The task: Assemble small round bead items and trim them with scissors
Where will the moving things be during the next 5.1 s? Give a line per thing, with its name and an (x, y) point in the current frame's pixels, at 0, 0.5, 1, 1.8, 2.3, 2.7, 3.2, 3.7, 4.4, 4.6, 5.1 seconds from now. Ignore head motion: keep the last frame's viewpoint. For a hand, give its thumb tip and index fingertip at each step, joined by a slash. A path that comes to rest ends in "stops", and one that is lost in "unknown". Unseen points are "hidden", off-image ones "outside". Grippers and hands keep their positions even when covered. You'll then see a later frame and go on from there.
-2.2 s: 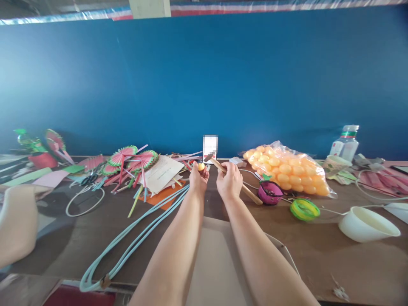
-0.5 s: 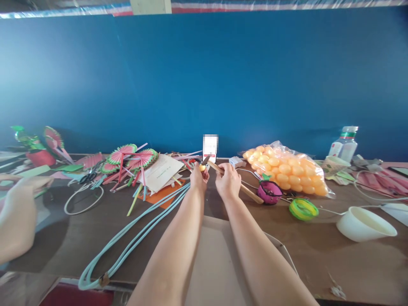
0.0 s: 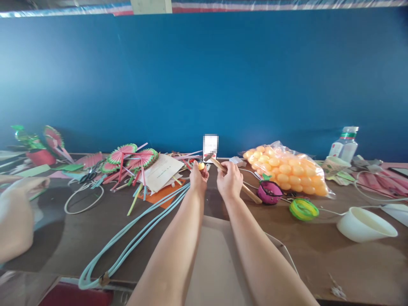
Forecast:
wooden-handled hammer: (219, 166) (218, 167) (217, 168) (218, 168) (217, 170) (219, 167) (218, 169) (219, 167) (217, 176) (215, 180) (220, 187)
small orange ball: (201, 166) (200, 168) (201, 168) (201, 168) (201, 169) (200, 168) (202, 168) (202, 167) (200, 167) (202, 167) (211, 167)
left hand: (195, 161)/(201, 164) (195, 162)/(200, 165) (195, 162)/(200, 165) (195, 163)/(200, 166) (195, 163)/(200, 166) (195, 163)/(201, 166) (196, 162)/(201, 166) (196, 162)/(201, 166) (195, 162)/(200, 166) (197, 161)/(201, 165) (209, 159)/(213, 164)
right hand: (222, 171)/(221, 166) (220, 172)/(219, 167) (220, 172)/(219, 168) (220, 172)/(219, 168) (220, 172)/(218, 168) (222, 171)/(220, 167) (221, 172)/(220, 168) (222, 172)/(220, 167) (221, 180)/(218, 176) (220, 181)/(217, 180) (220, 164)/(217, 165)

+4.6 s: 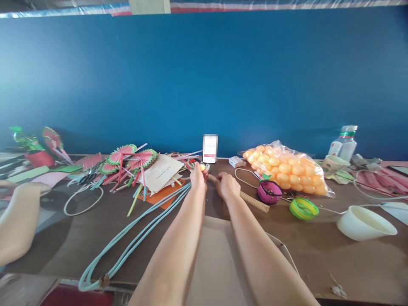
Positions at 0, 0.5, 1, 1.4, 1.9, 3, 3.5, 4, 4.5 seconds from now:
wooden-handled hammer: (215, 180) (221, 189) stops
small orange ball: (202, 167) (211, 167) (215, 165) (216, 165) (215, 167) stops
left hand: (197, 162)/(201, 165) (209, 159)/(213, 164) (215, 157)/(217, 164) (216, 157)/(217, 163) (217, 158)/(217, 164) (219, 159)/(218, 165) (220, 159)/(218, 166) (219, 158)/(218, 165) (212, 160)/(215, 167)
right hand: (220, 181)/(217, 179) (220, 164)/(217, 165) (220, 162)/(218, 164) (220, 162)/(218, 164) (218, 163)/(217, 165) (217, 163)/(217, 166) (218, 163)/(218, 167) (218, 163)/(217, 167) (221, 164)/(220, 165)

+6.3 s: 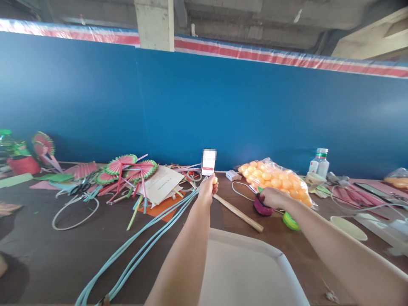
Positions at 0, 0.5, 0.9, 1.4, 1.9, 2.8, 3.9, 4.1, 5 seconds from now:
right hand: (269, 204)/(262, 204) (265, 203)/(263, 203) (251, 178)/(253, 179) (218, 176)/(221, 179) stops

